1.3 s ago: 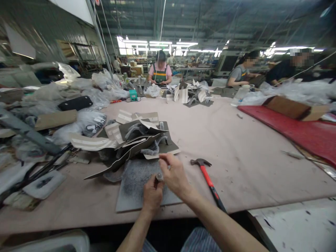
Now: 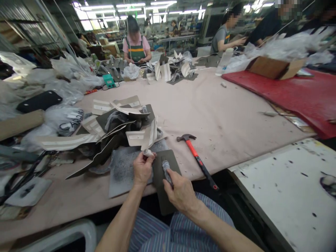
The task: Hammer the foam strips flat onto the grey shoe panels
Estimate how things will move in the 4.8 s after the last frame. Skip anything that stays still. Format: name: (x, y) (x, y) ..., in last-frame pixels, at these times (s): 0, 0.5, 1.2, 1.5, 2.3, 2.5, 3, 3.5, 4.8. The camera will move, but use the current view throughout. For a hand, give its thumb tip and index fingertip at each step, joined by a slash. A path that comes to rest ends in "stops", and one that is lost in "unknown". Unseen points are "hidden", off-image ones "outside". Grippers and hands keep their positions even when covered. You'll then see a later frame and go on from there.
red-handled claw hammer: (197, 157) (197, 157) (197, 157) (197, 153) (187, 160) (212, 128) (199, 154) (200, 160) (200, 160)
metal punch tool: (147, 154) (157, 153) (160, 154) (162, 154) (163, 159) (163, 156) (163, 157) (162, 156) (156, 158)
left hand: (154, 155)/(153, 154) (163, 154)/(161, 152) (164, 156)/(165, 155) (165, 157)/(166, 157) (164, 159)/(166, 159) (165, 159)/(167, 157) (165, 160)/(167, 158) (167, 158)/(166, 156) (162, 161)/(161, 158)
right hand: (167, 181)/(166, 170) (184, 165)/(185, 159) (195, 161)/(194, 158) (194, 148)/(193, 152) (188, 163)/(194, 168) (201, 145)/(200, 153) (200, 156)/(199, 163) (167, 182)/(165, 181) (161, 182)/(168, 168)

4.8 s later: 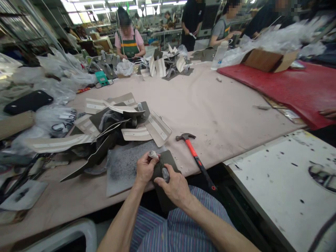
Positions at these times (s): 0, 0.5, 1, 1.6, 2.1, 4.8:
red-handled claw hammer: (195, 156) (194, 154) (194, 155) (187, 157) (187, 161) (188, 154)
metal punch tool: (152, 155) (155, 154) (156, 155) (158, 157) (160, 160) (144, 157)
left hand: (158, 157)/(157, 155) (160, 157)/(160, 155) (160, 158)/(160, 156) (160, 160)/(162, 158) (161, 161)/(163, 159) (148, 158)/(148, 155)
right hand: (158, 178)/(164, 165) (190, 159)/(194, 153) (195, 162)/(195, 160) (191, 161)/(197, 166) (189, 163)/(196, 169) unknown

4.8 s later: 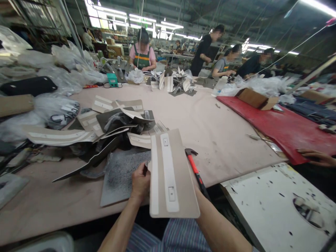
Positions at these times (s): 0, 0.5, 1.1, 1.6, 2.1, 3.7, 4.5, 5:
red-handled claw hammer: (194, 169) (194, 169) (194, 169) (194, 169) (194, 169) (190, 169) (175, 154) (166, 145)
metal punch tool: (147, 166) (147, 166) (144, 164) (156, 155) (158, 158) (162, 164) (163, 165) (154, 161)
grey panel with wrapped strip: (159, 128) (163, 139) (177, 145) (167, 192) (166, 192) (166, 193) (169, 187) (165, 179)
left hand: (151, 168)/(150, 165) (152, 167)/(150, 163) (150, 165)/(148, 164) (163, 158)/(159, 154) (164, 161)/(162, 158) (164, 165)/(165, 165) (167, 170)/(169, 170) (160, 144)/(155, 141)

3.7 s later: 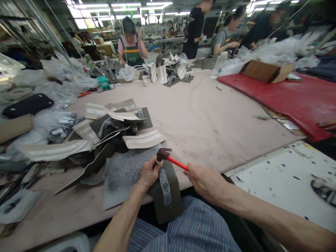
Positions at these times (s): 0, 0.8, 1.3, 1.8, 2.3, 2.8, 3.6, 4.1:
red-handled claw hammer: (183, 167) (166, 152) (157, 144) (157, 144) (157, 144) (190, 160) (191, 164) (190, 160)
metal punch tool: (159, 162) (159, 164) (147, 162) (131, 159) (150, 158) (155, 157) (159, 157) (160, 159)
grey panel with wrapped strip: (166, 190) (167, 185) (162, 177) (158, 170) (166, 185) stops
left hand: (160, 164)/(162, 163) (163, 168)/(165, 168) (149, 145)/(146, 141) (127, 152)/(131, 152) (157, 161)/(156, 159) (161, 158)/(159, 156) (163, 160)/(164, 160) (163, 162)/(165, 162)

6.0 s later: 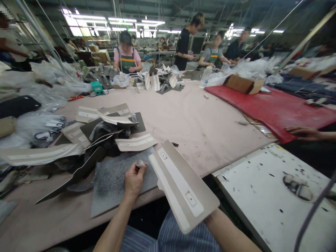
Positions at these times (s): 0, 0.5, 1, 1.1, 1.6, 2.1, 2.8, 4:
red-handled claw hammer: (175, 145) (175, 145) (175, 145) (175, 145) (175, 145) (175, 145) (175, 145) (181, 162)
metal punch tool: (139, 165) (141, 165) (141, 166) (141, 166) (138, 165) (138, 160) (148, 160) (151, 164)
grey panel with wrapped strip: (136, 143) (136, 143) (136, 143) (134, 143) (147, 134) (160, 192) (158, 186) (159, 189)
left hand: (145, 164)/(144, 163) (146, 167)/(145, 163) (145, 166)/(146, 164) (146, 167)/(146, 164) (142, 165)/(142, 164) (145, 161)/(143, 160) (153, 162)/(153, 161) (154, 167)/(156, 165)

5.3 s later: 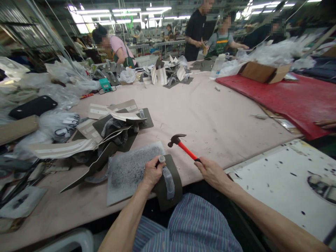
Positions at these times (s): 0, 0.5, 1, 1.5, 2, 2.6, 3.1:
metal punch tool: (161, 160) (160, 160) (158, 153) (136, 157) (153, 157) (159, 157) (162, 157)
left hand: (164, 164)/(165, 161) (164, 162)/(164, 160) (163, 156)/(161, 155) (144, 155)/(140, 153) (160, 159)/(158, 157) (164, 159)/(164, 158) (165, 161)/(167, 161)
right hand: (196, 163)/(198, 167) (165, 183)/(164, 175) (168, 183)/(164, 181) (174, 176)/(172, 169) (171, 182)/(171, 171) (191, 168)/(194, 162) (193, 166)/(194, 165)

